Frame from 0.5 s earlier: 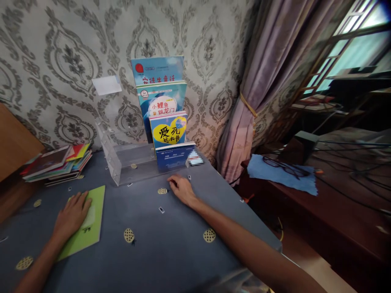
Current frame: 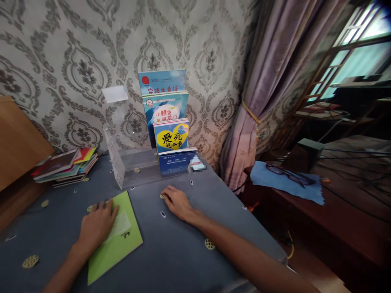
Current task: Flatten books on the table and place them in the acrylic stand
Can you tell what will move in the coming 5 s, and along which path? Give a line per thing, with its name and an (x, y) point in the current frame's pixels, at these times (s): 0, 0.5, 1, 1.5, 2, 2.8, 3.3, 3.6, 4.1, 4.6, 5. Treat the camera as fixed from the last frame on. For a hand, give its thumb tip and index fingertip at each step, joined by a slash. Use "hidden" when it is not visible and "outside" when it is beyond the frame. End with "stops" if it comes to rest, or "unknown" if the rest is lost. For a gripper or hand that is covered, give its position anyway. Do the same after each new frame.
green book with a girl on the cover: (114, 230) (135, 227) (141, 227) (140, 228) (140, 228) (138, 219) (138, 219) (137, 220) (125, 219) stops
left hand: (115, 207)/(112, 201) (137, 203)/(135, 197) (136, 203)/(139, 198) (136, 204)/(139, 197) (137, 204)/(139, 197) (135, 197)/(138, 191) (152, 214)/(156, 201) (154, 219)/(157, 211) (151, 208)/(148, 205) (150, 204)/(147, 206) (151, 204)/(147, 206)
right hand: (165, 196)/(160, 196) (153, 208)/(148, 205) (143, 215)/(139, 203) (152, 206)/(148, 197) (154, 207)/(150, 203) (154, 199)/(147, 190) (155, 195)/(150, 188) (156, 193)/(151, 186) stops

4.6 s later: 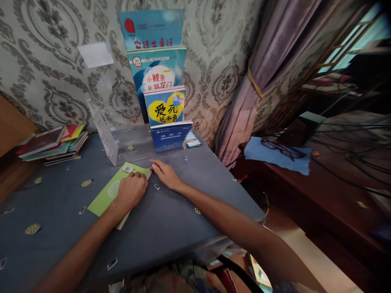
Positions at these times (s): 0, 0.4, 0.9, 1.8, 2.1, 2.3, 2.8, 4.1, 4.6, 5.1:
green book with a girl on the cover: (120, 192) (120, 192) (122, 192) (124, 187) (123, 186) (124, 187) (123, 187) (129, 186) (130, 189) (131, 191)
left hand: (145, 178)/(142, 180) (146, 179)/(143, 181) (126, 185)/(128, 177) (137, 207)/(139, 190) (135, 211)/(139, 197) (132, 208)/(139, 198) (133, 208)/(139, 199) (125, 207)/(125, 204) (128, 174)/(131, 168) (129, 175)/(131, 168)
right hand: (152, 165)/(147, 162) (151, 167)/(146, 162) (147, 176)/(144, 171) (141, 170)/(140, 166) (142, 172)/(140, 167) (141, 173)/(139, 169) (140, 184)/(138, 173) (152, 202)/(143, 188) (153, 202)/(144, 188) (149, 202)/(144, 188)

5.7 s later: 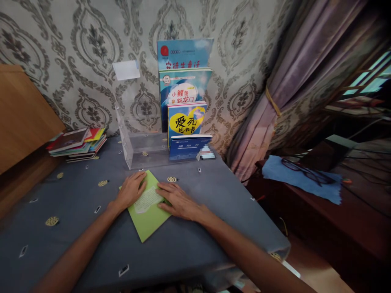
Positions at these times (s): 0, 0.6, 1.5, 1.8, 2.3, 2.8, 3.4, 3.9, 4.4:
left hand: (145, 181)/(148, 175) (144, 181)/(149, 170) (146, 181)/(150, 174) (146, 181)/(150, 174) (146, 181)/(150, 174) (140, 182)/(145, 176) (117, 202)/(125, 191) (125, 244)/(143, 231) (164, 244)/(171, 225)
right hand: (158, 205)/(154, 192) (146, 183)/(142, 174) (152, 188)/(147, 180) (156, 192)/(150, 184) (168, 207)/(160, 200) (177, 217)/(165, 209) stops

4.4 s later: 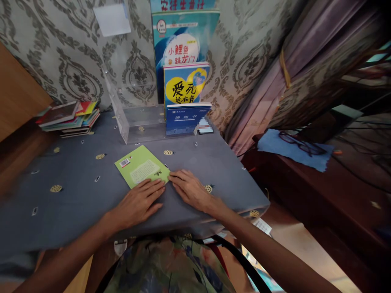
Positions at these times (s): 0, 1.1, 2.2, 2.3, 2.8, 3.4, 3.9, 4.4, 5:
left hand: (161, 204)/(167, 190) (126, 190)/(138, 179) (137, 156)/(137, 154) (134, 159)/(135, 153) (143, 157)/(147, 151) (141, 155)/(146, 151) (170, 164)/(163, 160) (165, 157)/(160, 162) (165, 157)/(160, 162)
right hand: (173, 184)/(164, 178) (162, 180)/(157, 171) (162, 151)/(162, 151) (169, 153)/(166, 151) (148, 164)/(144, 159) (170, 149)/(164, 147) (172, 144)/(167, 142) (174, 141)/(170, 141) (176, 139)/(171, 140)

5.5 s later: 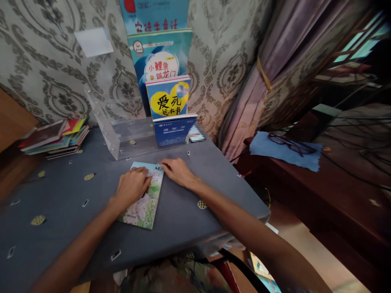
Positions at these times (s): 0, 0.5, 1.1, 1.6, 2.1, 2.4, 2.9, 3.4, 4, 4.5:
left hand: (150, 176)/(148, 176) (138, 172)/(137, 169) (137, 172)/(138, 163) (129, 178)/(134, 169) (123, 198)/(130, 185) (121, 216)/(130, 203) (153, 225)/(158, 211) (147, 213)/(156, 206) (153, 215)/(158, 206) (153, 213)/(158, 207)
right hand: (161, 166)/(158, 168) (154, 164)/(149, 162) (151, 170)/(147, 164) (153, 174)/(149, 164) (158, 188)/(151, 179) (162, 210)/(152, 199) (167, 217)/(153, 205) (170, 208)/(161, 191) (167, 218)/(155, 214) (168, 219)/(156, 216)

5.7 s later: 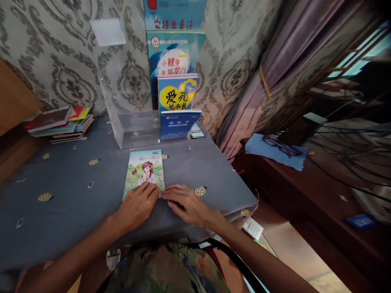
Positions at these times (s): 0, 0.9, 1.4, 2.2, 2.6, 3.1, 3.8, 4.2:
green book with a girl on the cover: (144, 174) (144, 176) (144, 176) (145, 177) (146, 177) (148, 176) (150, 176) (155, 162)
left hand: (154, 196)/(159, 193) (158, 158)/(162, 153) (141, 158)/(145, 153) (141, 158)/(142, 153) (134, 153)/(132, 147) (140, 155)/(138, 153) (126, 138)/(135, 144) (138, 149)/(141, 147)
right hand: (169, 203)/(159, 200) (163, 195)/(159, 194) (155, 161)/(154, 154) (154, 166)/(154, 157) (152, 171)/(152, 159) (152, 170)/(152, 157) (159, 150)/(153, 151) (172, 159)/(170, 154)

